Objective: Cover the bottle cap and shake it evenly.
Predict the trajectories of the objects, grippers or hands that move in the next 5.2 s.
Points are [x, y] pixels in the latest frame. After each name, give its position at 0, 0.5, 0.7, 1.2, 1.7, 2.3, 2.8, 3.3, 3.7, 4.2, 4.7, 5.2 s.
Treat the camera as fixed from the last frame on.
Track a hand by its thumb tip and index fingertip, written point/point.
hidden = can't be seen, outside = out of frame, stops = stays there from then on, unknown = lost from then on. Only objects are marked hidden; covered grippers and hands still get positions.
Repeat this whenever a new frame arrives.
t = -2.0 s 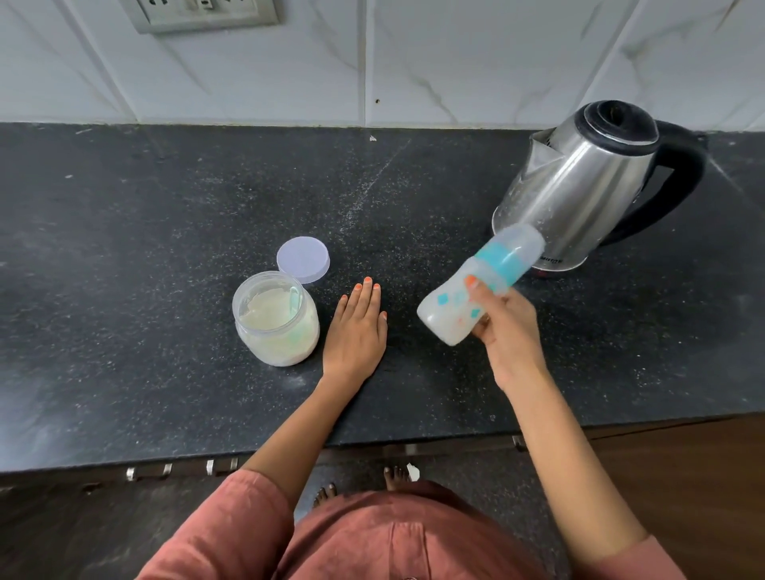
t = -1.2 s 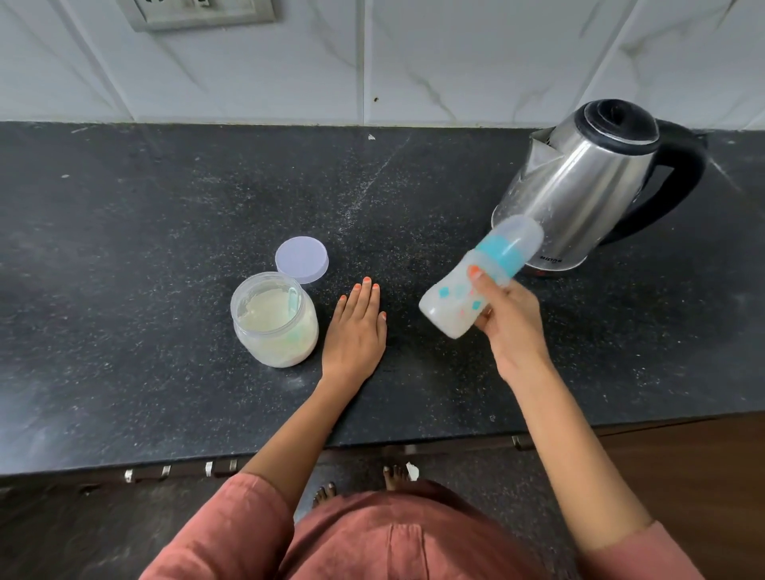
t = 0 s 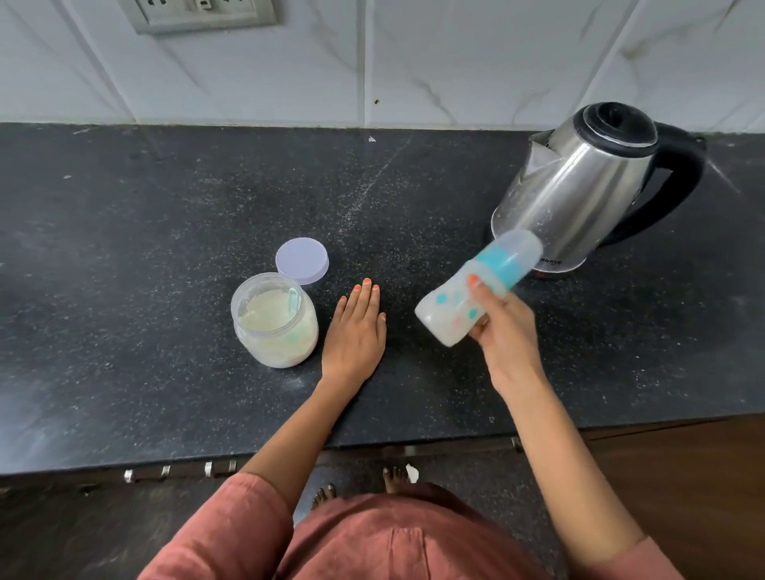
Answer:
baby bottle with blue collar: [478, 287] [492, 281] [427, 330] [453, 316] [491, 286] [436, 325] [464, 304] [500, 280] [492, 283] [458, 301] [431, 322] [448, 307]
right hand: [469, 278]/[473, 269] [480, 271]/[483, 263] [410, 333]/[417, 317] [439, 315]/[446, 301] [482, 276]/[484, 269] [419, 332]/[425, 315] [450, 300]/[456, 286] [480, 275]/[487, 261] [473, 275]/[481, 264] [441, 298]/[448, 284] [412, 331]/[418, 310] [432, 308]/[438, 293]

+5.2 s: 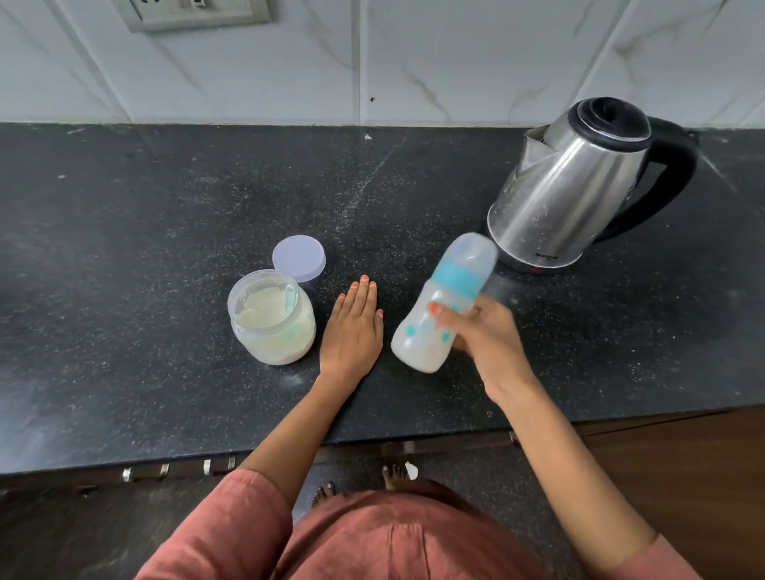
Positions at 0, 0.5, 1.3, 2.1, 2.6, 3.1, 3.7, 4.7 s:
baby bottle with blue collar: [445, 303] [488, 275] [488, 277] [485, 277] [472, 280] [433, 319] [482, 284] [436, 317]
right hand: [429, 304]/[435, 288] [472, 268]/[479, 258] [474, 268]/[481, 259] [470, 271]/[476, 262] [454, 276]/[466, 262] [418, 324]/[424, 306] [469, 274]/[473, 266] [419, 317]/[426, 300]

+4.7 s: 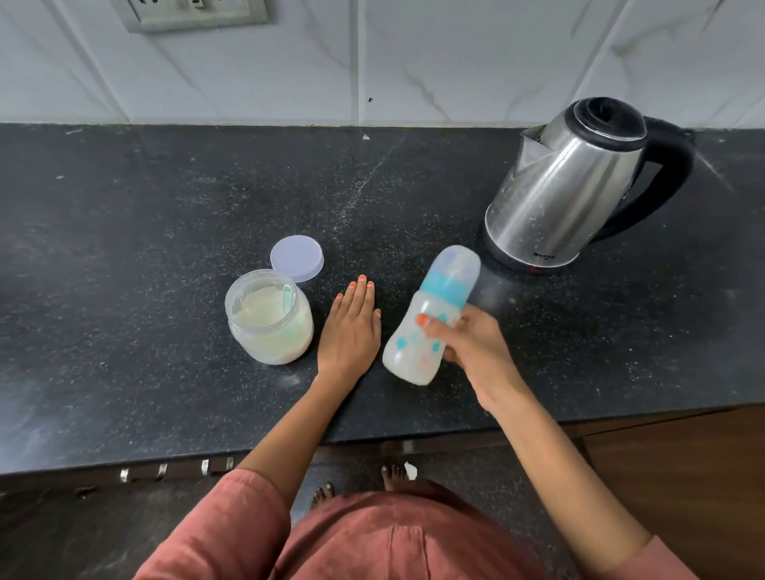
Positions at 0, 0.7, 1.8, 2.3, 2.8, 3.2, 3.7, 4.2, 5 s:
baby bottle with blue collar: [433, 316] [477, 285] [456, 295] [489, 282] [447, 310] [445, 311] [437, 323] [457, 297] [454, 298]
right hand: [416, 316]/[423, 299] [462, 278]/[467, 268] [442, 292]/[448, 281] [471, 276]/[477, 265] [431, 309]/[437, 294] [429, 311]/[437, 296] [420, 331]/[428, 308] [443, 294]/[449, 278] [439, 296]/[446, 281]

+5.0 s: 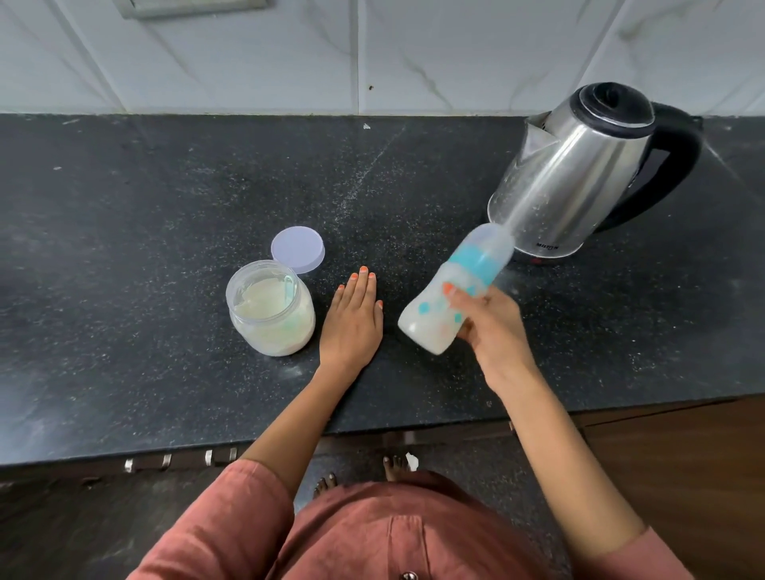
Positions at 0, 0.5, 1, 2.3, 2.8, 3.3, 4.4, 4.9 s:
baby bottle with blue collar: [457, 288] [488, 270] [445, 292] [438, 313] [465, 303] [497, 265] [459, 286] [486, 264]
right hand: [441, 286]/[449, 271] [473, 263]/[477, 253] [429, 295]/[436, 277] [422, 317]/[430, 301] [487, 276]/[445, 281] [477, 265]/[489, 248] [443, 290]/[453, 268] [462, 266]/[475, 248]

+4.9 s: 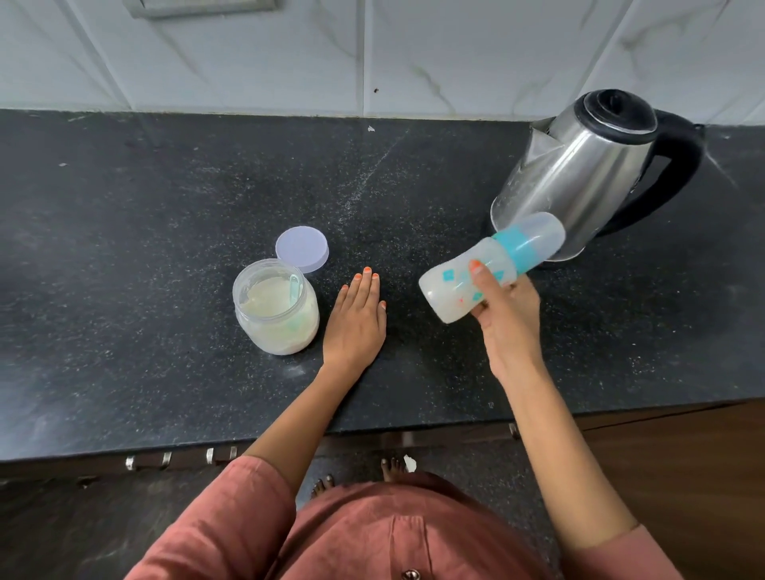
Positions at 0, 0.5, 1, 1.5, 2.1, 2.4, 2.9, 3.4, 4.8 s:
baby bottle with blue collar: [491, 265] [444, 310] [477, 281] [495, 270] [461, 291] [440, 301] [489, 272] [468, 283] [488, 271]
right hand: [468, 267]/[480, 250] [425, 320]/[433, 294] [464, 281]/[471, 263] [475, 269]/[488, 252] [444, 297]/[455, 274] [423, 311]/[433, 285] [475, 268]/[483, 255] [452, 282]/[461, 264] [469, 270]/[481, 254]

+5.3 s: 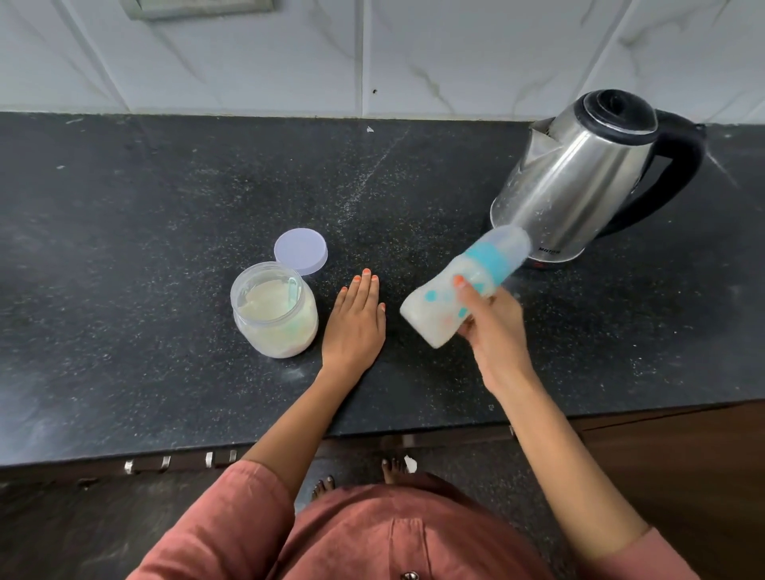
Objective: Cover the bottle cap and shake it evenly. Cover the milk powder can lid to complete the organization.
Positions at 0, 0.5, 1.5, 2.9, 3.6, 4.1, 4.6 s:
baby bottle with blue collar: [465, 286] [439, 312] [469, 287] [448, 218] [440, 205] stops
left hand: [378, 302]/[370, 271] [378, 302]/[370, 272] [378, 302]/[370, 271] [378, 301]/[371, 269] [379, 300]/[371, 269] [378, 301]/[371, 270] [378, 276]/[377, 245]
right hand: [453, 279]/[459, 267] [422, 318]/[434, 295] [456, 281]/[461, 267] [423, 234]/[451, 208] [421, 226]/[448, 198] [442, 247]/[462, 222] [411, 265]/[409, 254]

